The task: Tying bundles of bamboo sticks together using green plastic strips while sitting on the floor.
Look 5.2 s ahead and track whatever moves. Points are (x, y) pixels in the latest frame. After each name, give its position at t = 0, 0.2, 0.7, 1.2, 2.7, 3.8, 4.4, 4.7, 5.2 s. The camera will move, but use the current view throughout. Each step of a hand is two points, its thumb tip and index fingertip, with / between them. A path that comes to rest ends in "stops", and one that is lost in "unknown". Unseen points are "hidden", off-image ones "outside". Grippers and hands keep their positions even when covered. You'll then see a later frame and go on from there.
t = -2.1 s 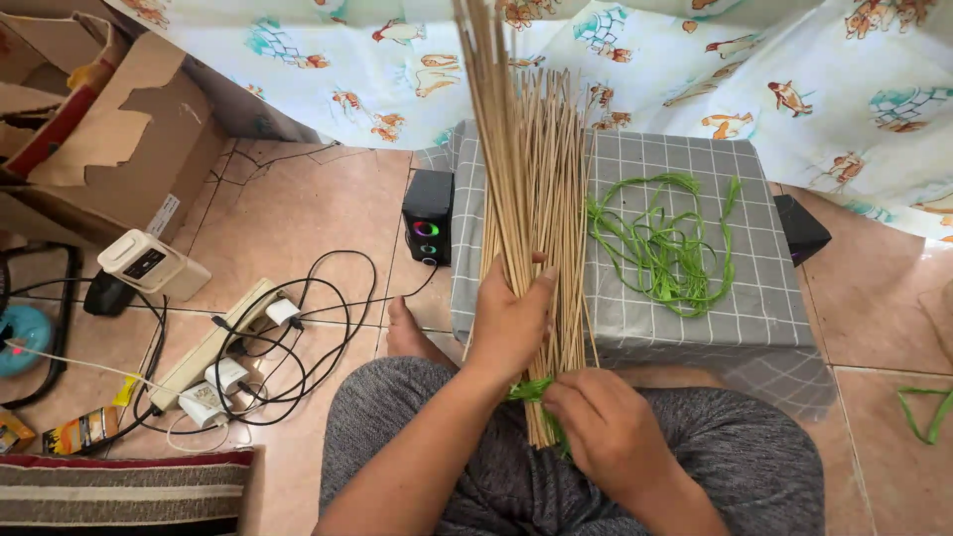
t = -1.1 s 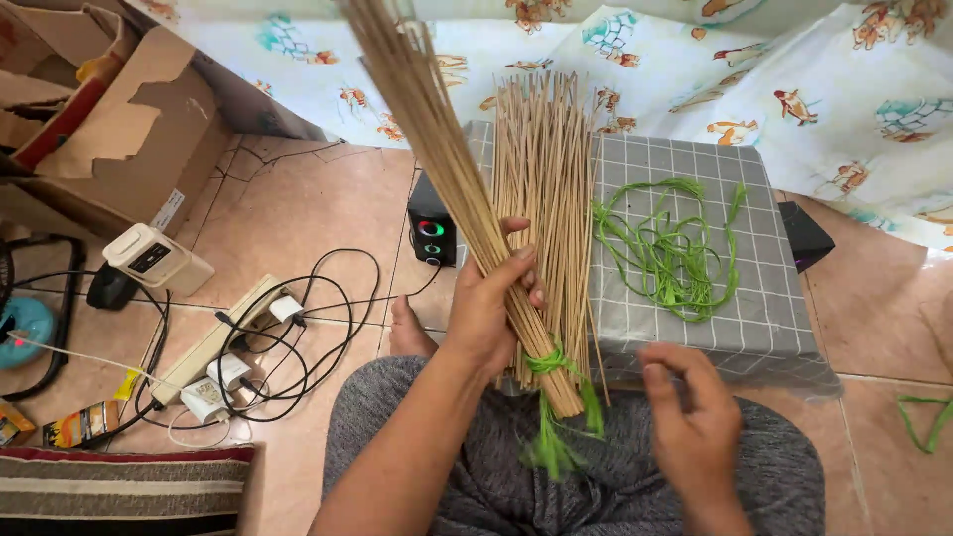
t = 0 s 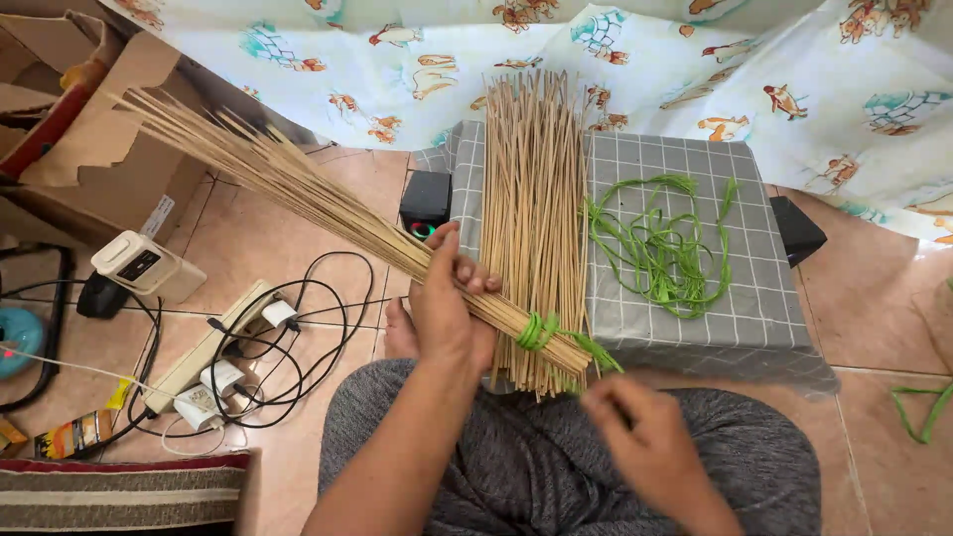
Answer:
bundle of bamboo sticks: (357, 226) (385, 247) (318, 230) (337, 226) (443, 201) (555, 200) hidden hidden hidden
green plastic strip: (542, 333) (625, 357) (698, 361) (719, 400) (877, 166) (734, 213) stops
pile of loose bamboo sticks: (536, 231) (536, 231) (536, 231) (536, 231) (536, 231) (536, 231) (556, 235) (563, 240) (564, 242)
left hand: (450, 240)/(453, 225) (440, 243)/(442, 227) (408, 234)/(404, 225) (443, 240)/(432, 225) (524, 273)/(523, 250) (575, 252)/(553, 251) (543, 252)/(534, 214) (541, 255)/(527, 215) (553, 267)/(530, 225)
right hand: (596, 410)/(590, 409) (731, 355)/(708, 352) outside/(928, 406) (895, 391)/(896, 386) (851, 177)/(863, 148) (557, 332)/(581, 276) (577, 304)/(582, 264) (588, 307)/(599, 273) (573, 314)/(587, 268)

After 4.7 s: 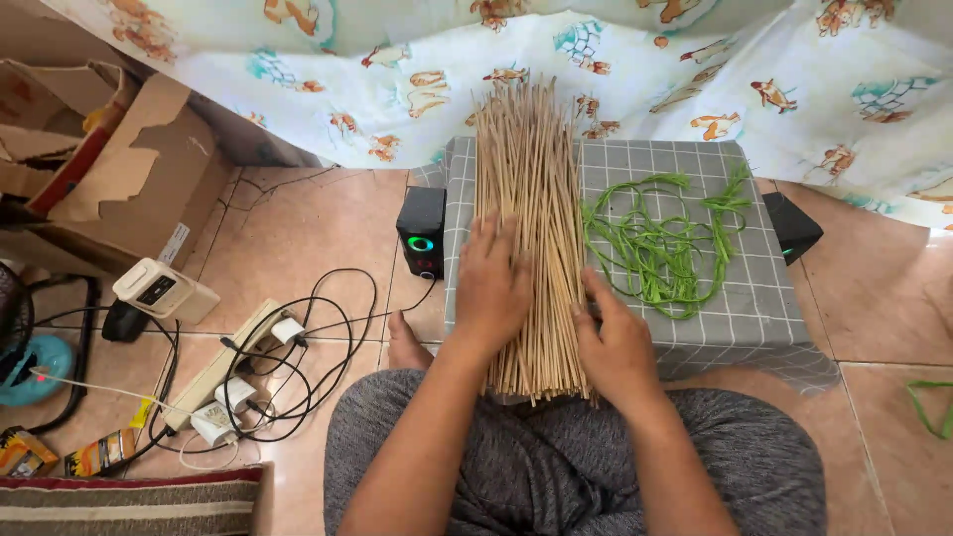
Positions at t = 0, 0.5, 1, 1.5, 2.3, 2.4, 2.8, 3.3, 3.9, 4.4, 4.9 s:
bundle of bamboo sticks: hidden hidden hidden hidden hidden hidden (497, 240) (488, 251) (499, 304) (456, 201) (450, 182)
pile of loose bamboo sticks: (532, 241) (533, 243) (534, 243) (540, 238) (555, 238) stops
left hand: (527, 258)/(512, 220) (541, 269)/(517, 229) (536, 261)/(515, 226) (496, 269)/(477, 265) (514, 261)/(484, 260) (511, 262)/(484, 261) (503, 258)/(485, 257) (505, 269)/(498, 269) (519, 298)/(512, 310) (518, 261)/(504, 250) (500, 217)/(499, 222)
right hand: (576, 307)/(588, 273) (560, 314)/(574, 268) (568, 307)/(579, 269) (559, 312)/(572, 267) (521, 324)/(554, 267) (528, 323)/(554, 269) (529, 325)/(559, 269) (529, 339)/(524, 292) (536, 338)/(524, 288) (539, 341)/(525, 291) (545, 327)/(542, 272)

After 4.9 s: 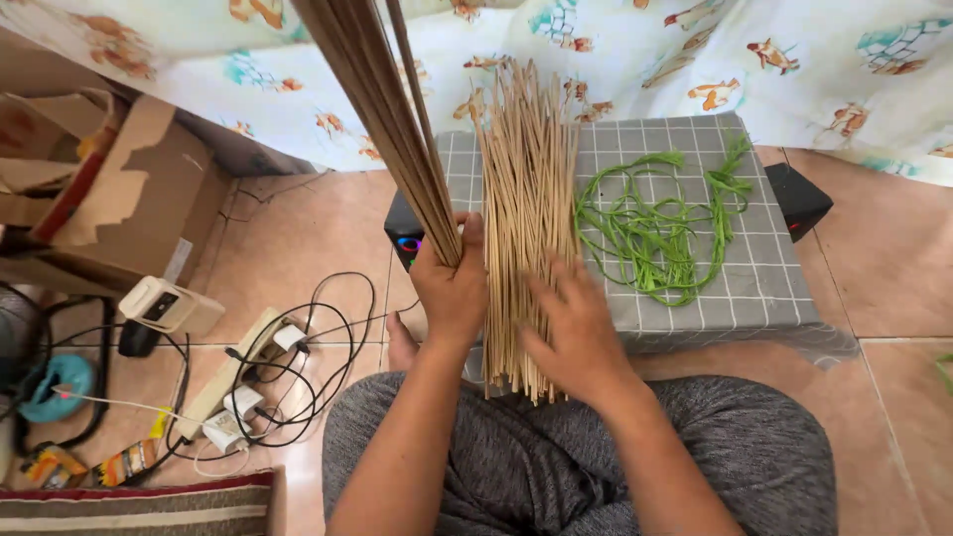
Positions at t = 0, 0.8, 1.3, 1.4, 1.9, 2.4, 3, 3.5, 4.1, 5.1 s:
bundle of bamboo sticks: (420, 186) (483, 181) (463, 189) (470, 194) (481, 203) (418, 213) (432, 213) (407, 209) (404, 212) (472, 210)
left hand: (471, 219)/(474, 223) (492, 226)/(494, 248) (497, 231)/(505, 248) (508, 240)/(514, 251) (534, 271)/(544, 264) (509, 263)/(517, 241) (530, 262)/(541, 241) (501, 254)/(513, 232) (479, 256)/(497, 240) (530, 274)/(551, 268)
right hand: (528, 325)/(524, 270) (591, 310)/(606, 270) (657, 318)/(666, 281) (665, 324)/(673, 283) (543, 337)/(541, 302) (554, 340)/(555, 296) (638, 325)/(571, 280) (610, 308)/(601, 280) (567, 342)/(561, 302) (561, 322)/(565, 308)

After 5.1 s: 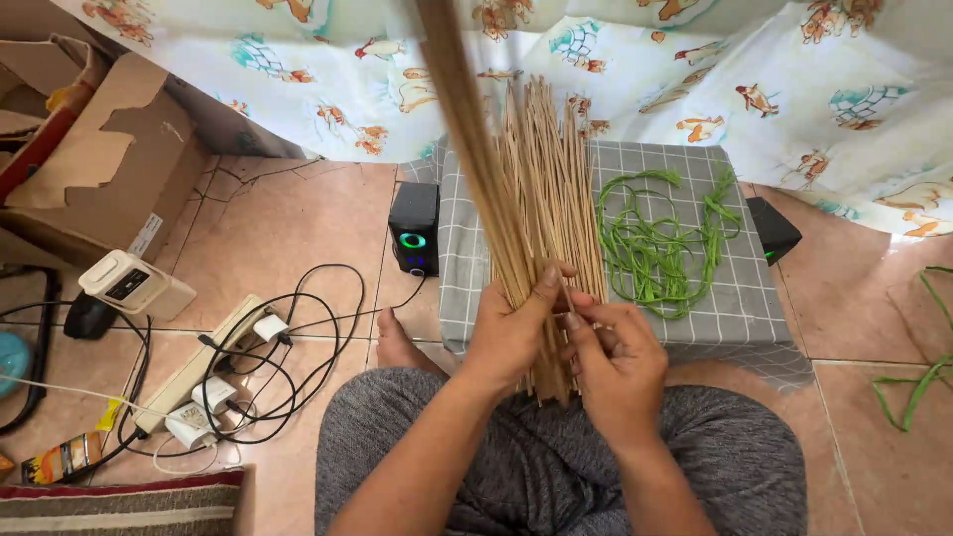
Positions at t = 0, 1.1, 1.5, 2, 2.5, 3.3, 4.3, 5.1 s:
bundle of bamboo sticks: (494, 208) (426, 196) (475, 186) (503, 176) (463, 190) (438, 183) (433, 208) (443, 185)
few bamboo sticks: hidden hidden hidden (568, 251) (608, 253) (658, 219) hidden hidden
left hand: (553, 276)/(570, 272) (522, 255)/(533, 235) (509, 236)/(505, 231) (508, 238)/(514, 245) (508, 248)/(506, 265) (487, 242)/(489, 254) (545, 277)/(553, 259) (494, 226)/(487, 231)
right hand: (574, 325)/(577, 311) (624, 311)/(605, 297) (551, 340)/(567, 313) (609, 332)/(607, 312) (652, 334)/(635, 323) (676, 327)/(660, 315) (601, 330)/(573, 313) (587, 329)/(600, 308)

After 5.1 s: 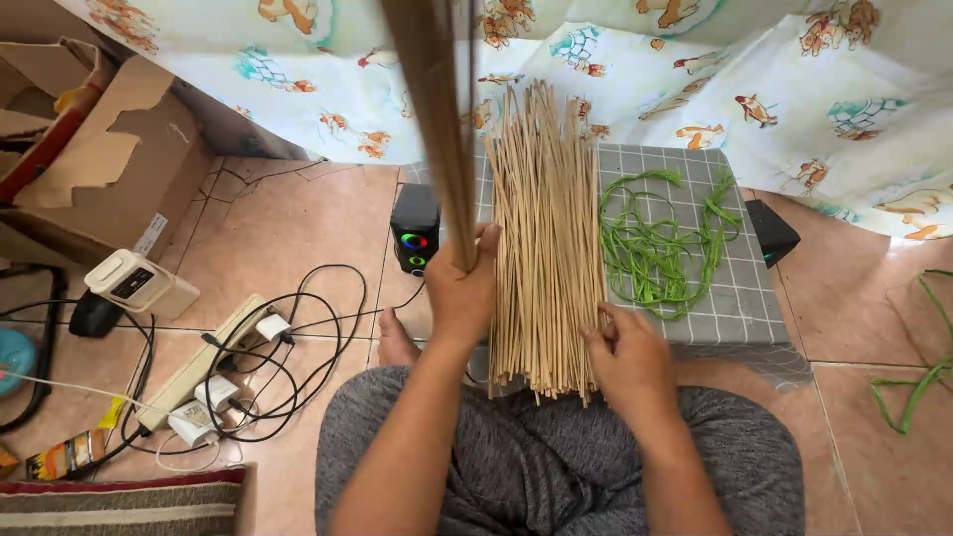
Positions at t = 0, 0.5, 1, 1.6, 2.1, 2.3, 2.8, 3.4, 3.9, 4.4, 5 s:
bundle of bamboo sticks: (450, 186) (497, 179) (442, 181) (492, 198) (469, 214) (470, 219) (493, 214) (499, 179) (636, 190) (576, 170) (631, 178)
green plastic strip: hidden hidden hidden hidden hidden hidden hidden hidden hidden (630, 279) (604, 278)
left hand: (499, 227)/(492, 232) (514, 234)/(509, 278) (502, 235)/(506, 235) (577, 287)/(571, 294) (574, 286)/(576, 297) (572, 293)/(586, 288) (583, 290)/(595, 286) (514, 234)/(506, 266) (531, 265)/(528, 255) (520, 257)/(518, 256) (594, 281)/(567, 310)
right hand: (590, 330)/(603, 310) (600, 332)/(608, 308) (674, 358)/(679, 325) (585, 360)/(578, 332) (583, 339)/(594, 333) (601, 342)/(622, 328) (663, 330)/(609, 304) (581, 336)/(592, 322) (589, 336)/(596, 313) (616, 295)/(625, 279) (625, 290)/(611, 282)

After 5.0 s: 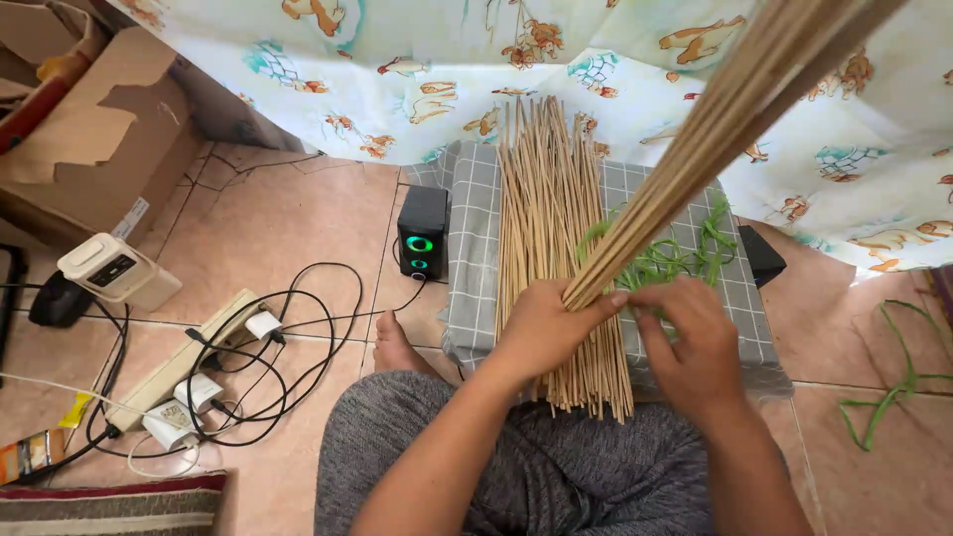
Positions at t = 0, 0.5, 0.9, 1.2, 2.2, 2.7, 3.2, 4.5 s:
bundle of bamboo sticks: (663, 201) (527, 195) (473, 195) (420, 186) (291, 174) (447, 182) (545, 200) (511, 210)
green plastic strip: (625, 295) (618, 306) (622, 283) (629, 260) (661, 256) (611, 309) (643, 376) (738, 472)
left hand: (620, 297)/(589, 324) (563, 263)/(569, 287) (515, 244)/(526, 253) (494, 229)/(503, 242) (400, 202)/(418, 206) (497, 231)/(510, 242) (584, 289)/(588, 299) (590, 290)/(590, 306)
right hand: (642, 307)/(629, 299) (658, 331)/(655, 323) (700, 322)/(702, 313) (729, 287)/(734, 276) unknown

